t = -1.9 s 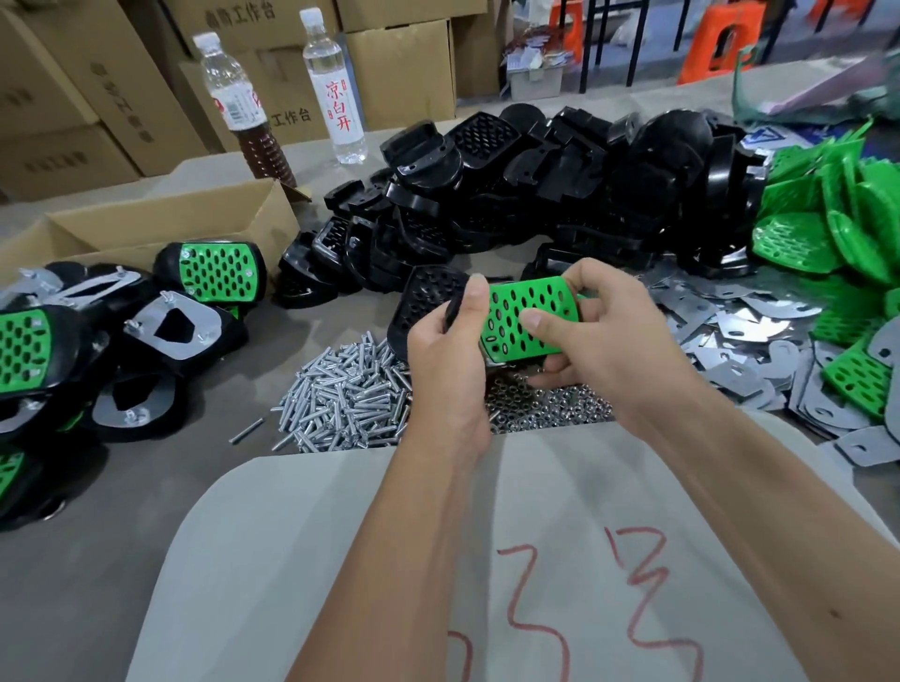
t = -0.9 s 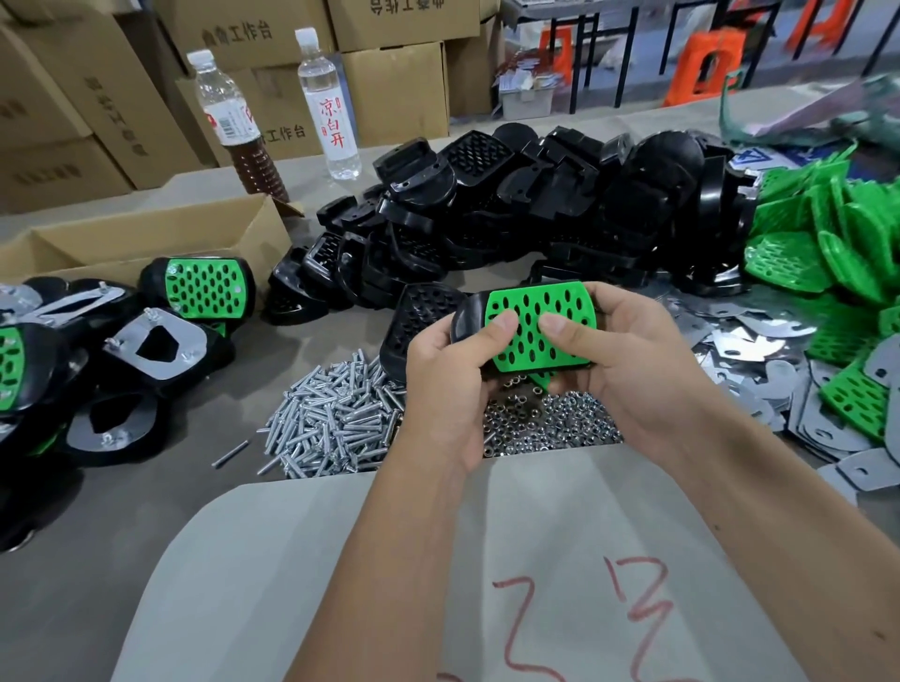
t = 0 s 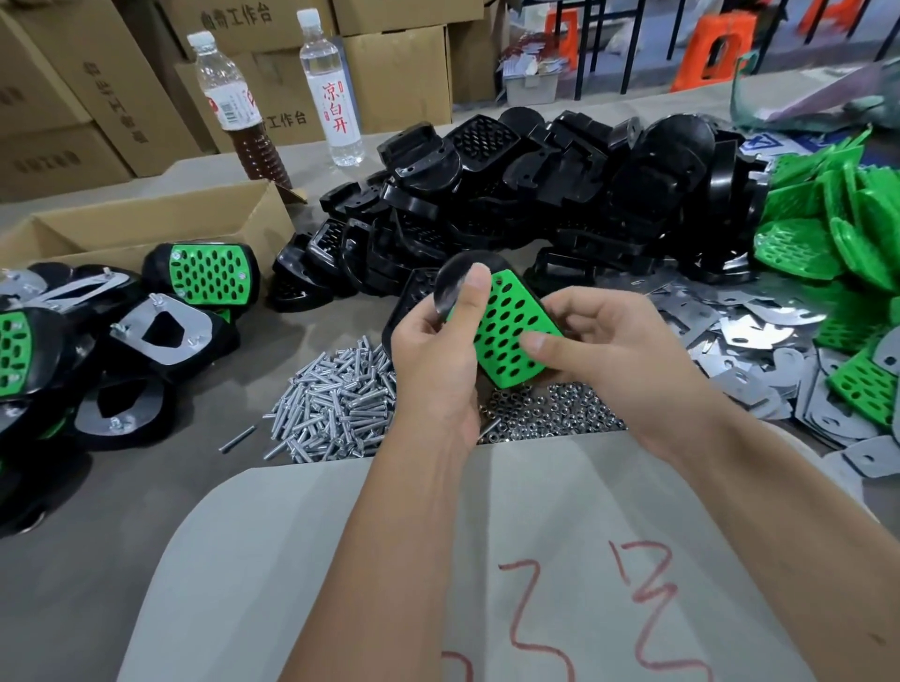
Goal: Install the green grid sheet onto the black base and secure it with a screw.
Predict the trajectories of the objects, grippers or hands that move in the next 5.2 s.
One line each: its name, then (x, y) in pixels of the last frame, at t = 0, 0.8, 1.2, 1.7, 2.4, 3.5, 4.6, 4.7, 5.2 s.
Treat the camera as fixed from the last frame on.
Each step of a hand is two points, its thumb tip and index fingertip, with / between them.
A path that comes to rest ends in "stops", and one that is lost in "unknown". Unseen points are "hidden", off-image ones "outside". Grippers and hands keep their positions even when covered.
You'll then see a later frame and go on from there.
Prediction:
green perforated grid sheet: (509, 328) (541, 289) (535, 293) (521, 308) (522, 337) (345, 308) (502, 334) (513, 338) (508, 329)
black plastic base: (495, 315) (539, 278) (533, 283) (519, 295) (522, 321) (337, 296) (500, 321) (510, 326) (505, 316)
silver screw: hidden hidden hidden hidden hidden hidden (550, 303) (541, 300) (528, 289)
left hand: (493, 277)/(497, 298) (523, 321)/(529, 318) (514, 316)/(523, 321) (505, 309)/(492, 291) (486, 269)/(507, 310) (317, 242)/(341, 299) (509, 312)/(498, 314) (521, 316)/(512, 316) (512, 311)/(510, 309)
right hand: (525, 342)/(523, 331) (564, 310)/(558, 301) (571, 306)/(551, 292) (554, 324)/(538, 316) (552, 310)/(527, 287) (419, 421)/(396, 401) (564, 291)/(554, 286) (559, 287)/(553, 282) (537, 295)/(532, 295)

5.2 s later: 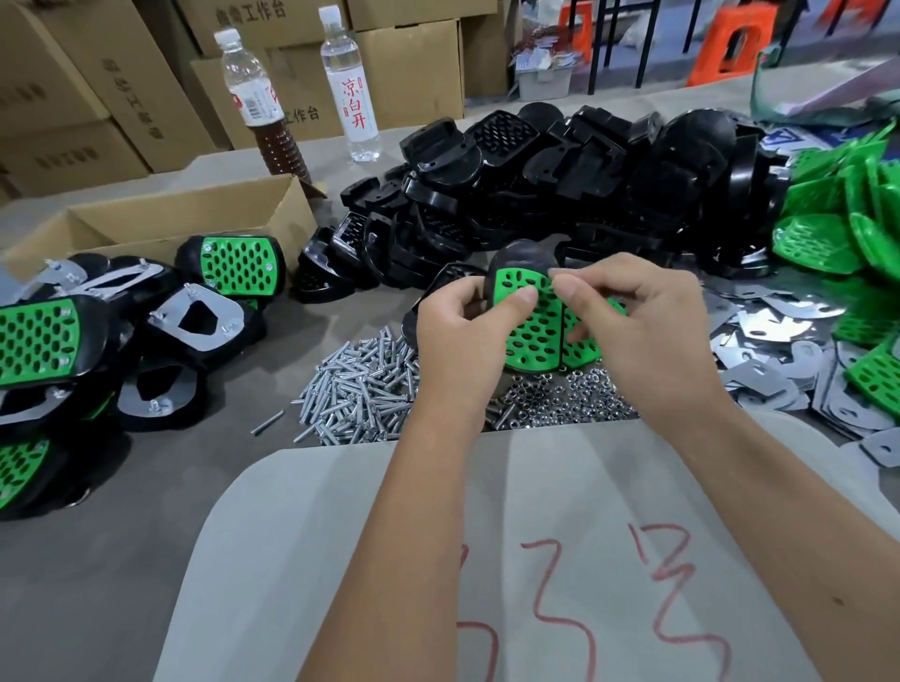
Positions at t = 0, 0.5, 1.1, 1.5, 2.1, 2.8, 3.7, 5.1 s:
green perforated grid sheet: (529, 319) (459, 291) (501, 290) (561, 314) (582, 324) (580, 321) (525, 298) (519, 293)
black plastic base: (526, 307) (456, 280) (495, 279) (555, 299) (572, 306) (573, 306) (521, 287) (516, 288)
silver screw: (550, 280) (479, 255) (511, 254) hidden hidden hidden (539, 260) (533, 264)
silver screw: hidden hidden hidden (560, 278) (570, 283) (566, 280) (500, 261) (495, 267)
left hand: (533, 301)/(531, 300) (455, 271)/(457, 274) (483, 297)/(492, 277) (551, 318)/(559, 284) (578, 323)/(579, 301) (566, 326)/(572, 294) (512, 294)/(481, 241) (505, 310)/(476, 259)
right hand: (558, 287)/(554, 286) (493, 340)/(521, 351) (552, 284)/(522, 272) (572, 269)/(564, 275) (574, 271)/(573, 284) (580, 262)/(628, 286) (575, 259)/(603, 255) (548, 307)/(544, 314)

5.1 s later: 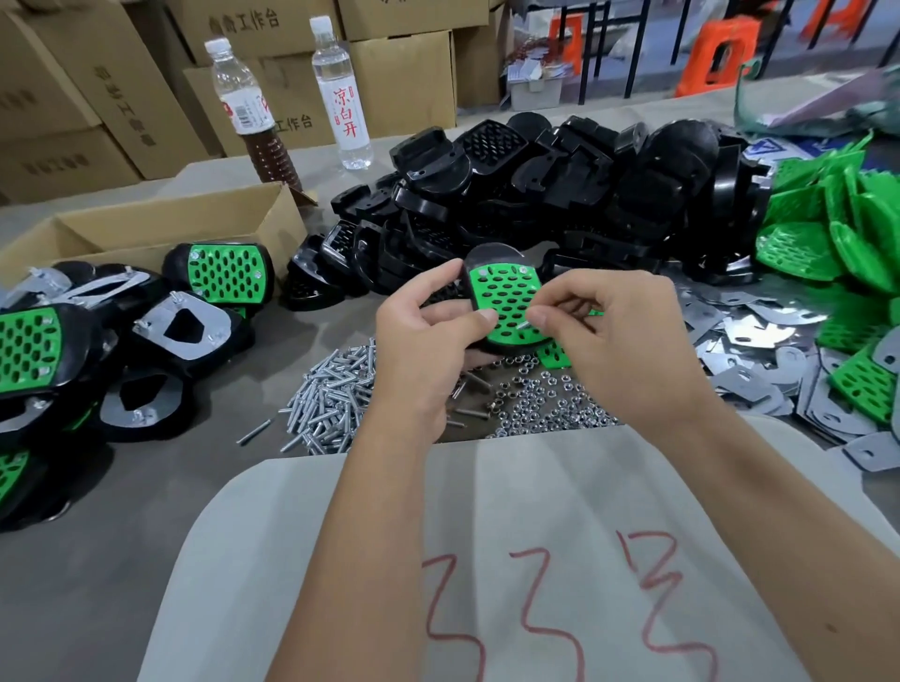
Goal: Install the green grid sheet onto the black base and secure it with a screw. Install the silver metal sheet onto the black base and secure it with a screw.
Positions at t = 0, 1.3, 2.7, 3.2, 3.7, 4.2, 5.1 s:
green perforated grid sheet: (508, 300) (526, 284) hidden hidden hidden hidden hidden
black plastic base: (505, 295) (524, 279) (552, 311) (771, 316) (627, 304) (524, 303) (527, 298)
silver screw: (522, 271) (535, 248) (519, 287) (735, 282) (596, 276) (502, 281) (506, 281)
silver screw: (484, 274) (492, 257) (564, 274) (797, 278) (646, 269) (544, 269) (552, 272)
silver screw: (523, 325) (527, 316) (568, 348) (790, 360) (641, 344) (546, 354) hidden
silver L-shaped metal sheet: hidden hidden hidden outside (775, 253) (548, 288) (554, 291)
left hand: (494, 317)/(465, 266) (501, 306)/(472, 261) (535, 319)/(554, 300) (746, 325)/(769, 310) (609, 316)/(630, 296) (512, 311)/(534, 294) (532, 317)/(526, 290)
right hand: (536, 314)/(533, 321) (539, 313)/(534, 304) (650, 302)/(661, 314) (853, 422)/outside (794, 283)/(793, 254) (561, 320)/(564, 328) (558, 324)/(604, 367)

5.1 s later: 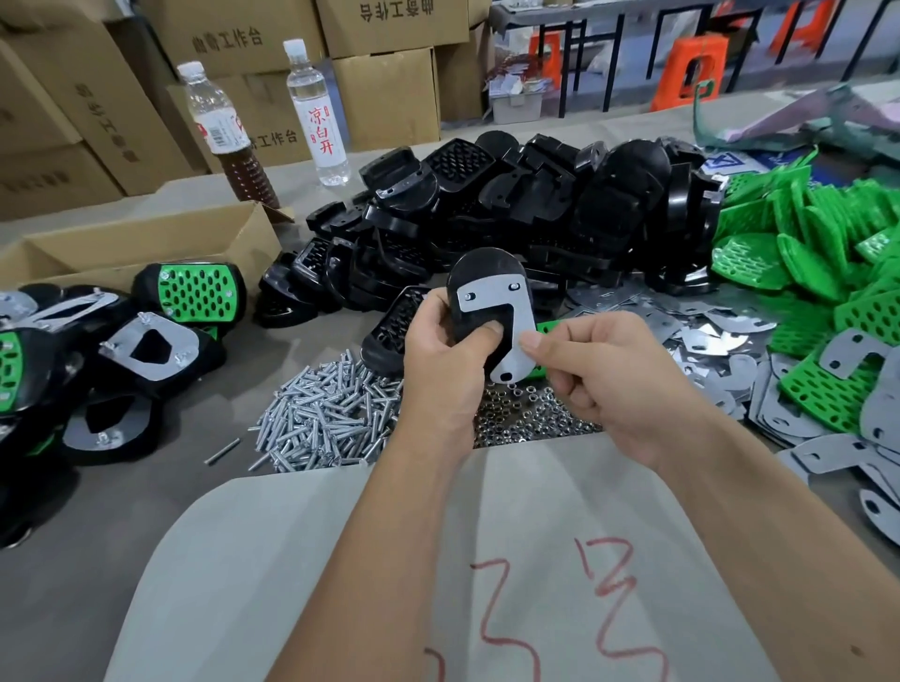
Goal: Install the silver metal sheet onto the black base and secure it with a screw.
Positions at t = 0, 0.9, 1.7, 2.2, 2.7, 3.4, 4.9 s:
black plastic base: (491, 312) (487, 328) (490, 332) (492, 341) (487, 340) (490, 338) (511, 317)
silver screw: (470, 297) (467, 303) (466, 318) (468, 326) (457, 329) (461, 324) (485, 295)
silver screw: (513, 287) (508, 297) (504, 297) (504, 303) (492, 303) (500, 302) (521, 278)
silver screw: hidden hidden hidden hidden (524, 387) (519, 390) (539, 363)
silver L-shaped metal sheet: (512, 307) (509, 316) (513, 317) (515, 323) (506, 322) (509, 321) (531, 297)
left hand: (496, 331)/(489, 305) (512, 345)/(484, 319) (525, 365)/(495, 307) (531, 372)/(501, 318) (514, 362)/(497, 318) (500, 337)/(508, 314) (506, 312)/(502, 301)
right hand: (519, 337)/(561, 379) (518, 341)/(532, 378) (532, 329)/(540, 360) (531, 334)/(544, 364) (519, 334)/(548, 366) (517, 341)/(526, 346) (537, 328)/(532, 328)

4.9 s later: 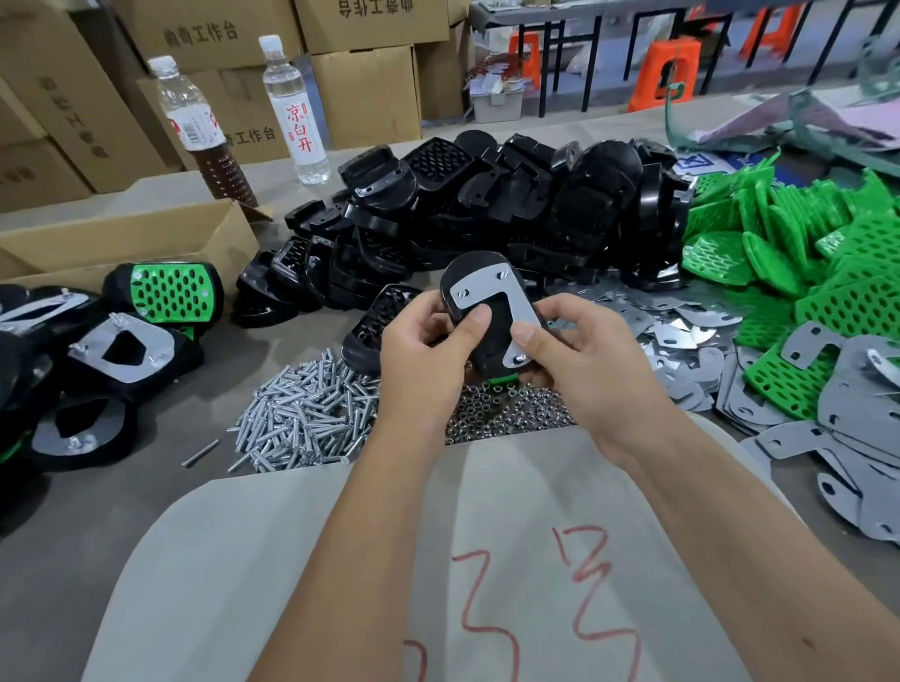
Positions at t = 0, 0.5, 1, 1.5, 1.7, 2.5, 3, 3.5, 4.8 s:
black plastic base: (489, 314) (664, 251) (629, 252) (494, 314) (497, 313) (481, 320) (474, 311) (435, 318) (499, 346)
silver screw: (464, 293) (656, 216) (615, 218) (469, 288) (467, 292) (453, 302) (451, 291) (409, 294) hidden
silver screw: (499, 276) (699, 224) (660, 223) (507, 281) (510, 279) (492, 284) (492, 277) (444, 278) hidden
silver screw: (517, 359) (652, 289) (613, 294) (507, 362) (507, 366) (508, 374) (498, 366) (465, 351) hidden
silver L-shaped metal sheet: (509, 294) (689, 237) (652, 239) (513, 301) (516, 300) (502, 306) (499, 298) (456, 298) (513, 332)
silver L-shaped metal sheet: hidden hidden (523, 312) (477, 333) (478, 334) (469, 346) (463, 336) (430, 334) (507, 383)
left hand: (484, 309)/(480, 298) (630, 353)/(610, 337) (513, 322)/(491, 303) (468, 336)/(476, 345) (462, 335)/(470, 350) (467, 333)/(463, 316) (462, 317)/(457, 306) (429, 316)/(412, 320) (503, 344)/(477, 344)
right hand: (515, 324)/(510, 324) (679, 264)/(675, 279) (636, 267)/(639, 283) (517, 333)/(518, 335) (522, 331)/(522, 336) (512, 338)/(508, 341) (503, 339)/(499, 339) (505, 328)/(502, 318) (516, 314)/(509, 298)

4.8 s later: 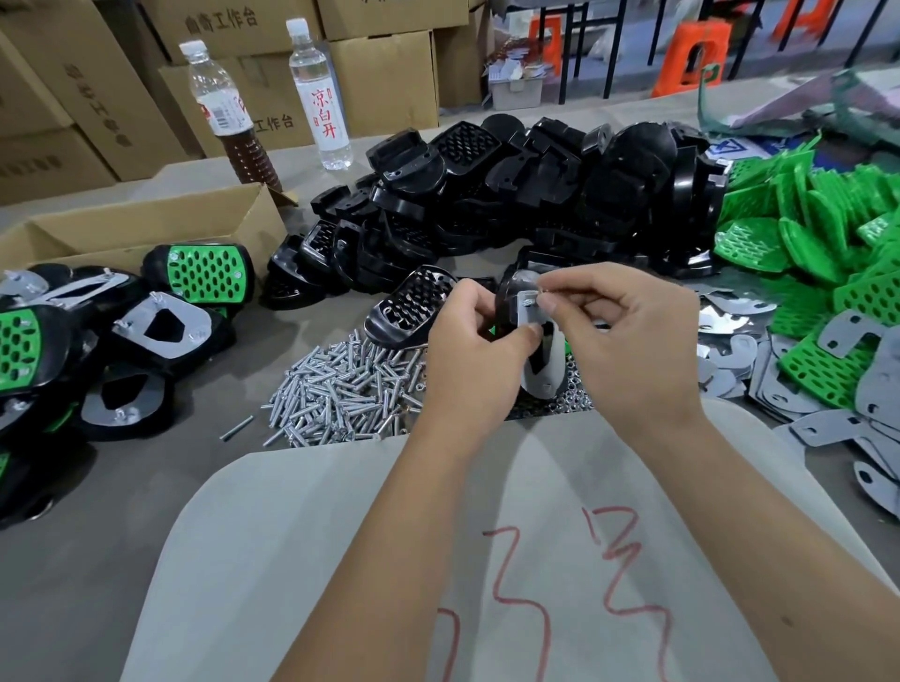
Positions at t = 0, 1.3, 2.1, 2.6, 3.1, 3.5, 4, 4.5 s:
black plastic base: (529, 329) (520, 308) (512, 307) (518, 311) (524, 321) stops
left hand: (533, 326)/(507, 326) (534, 306)/(507, 305) (528, 307)/(503, 307) (541, 306)/(508, 309) (531, 325)/(509, 317) stops
right hand: (548, 297)/(541, 280) (528, 294)/(533, 288) (538, 299)/(533, 289) (538, 297)/(533, 293) (536, 302)/(534, 297) (537, 303)/(534, 300) (550, 288)/(540, 277) (538, 298)/(524, 290)

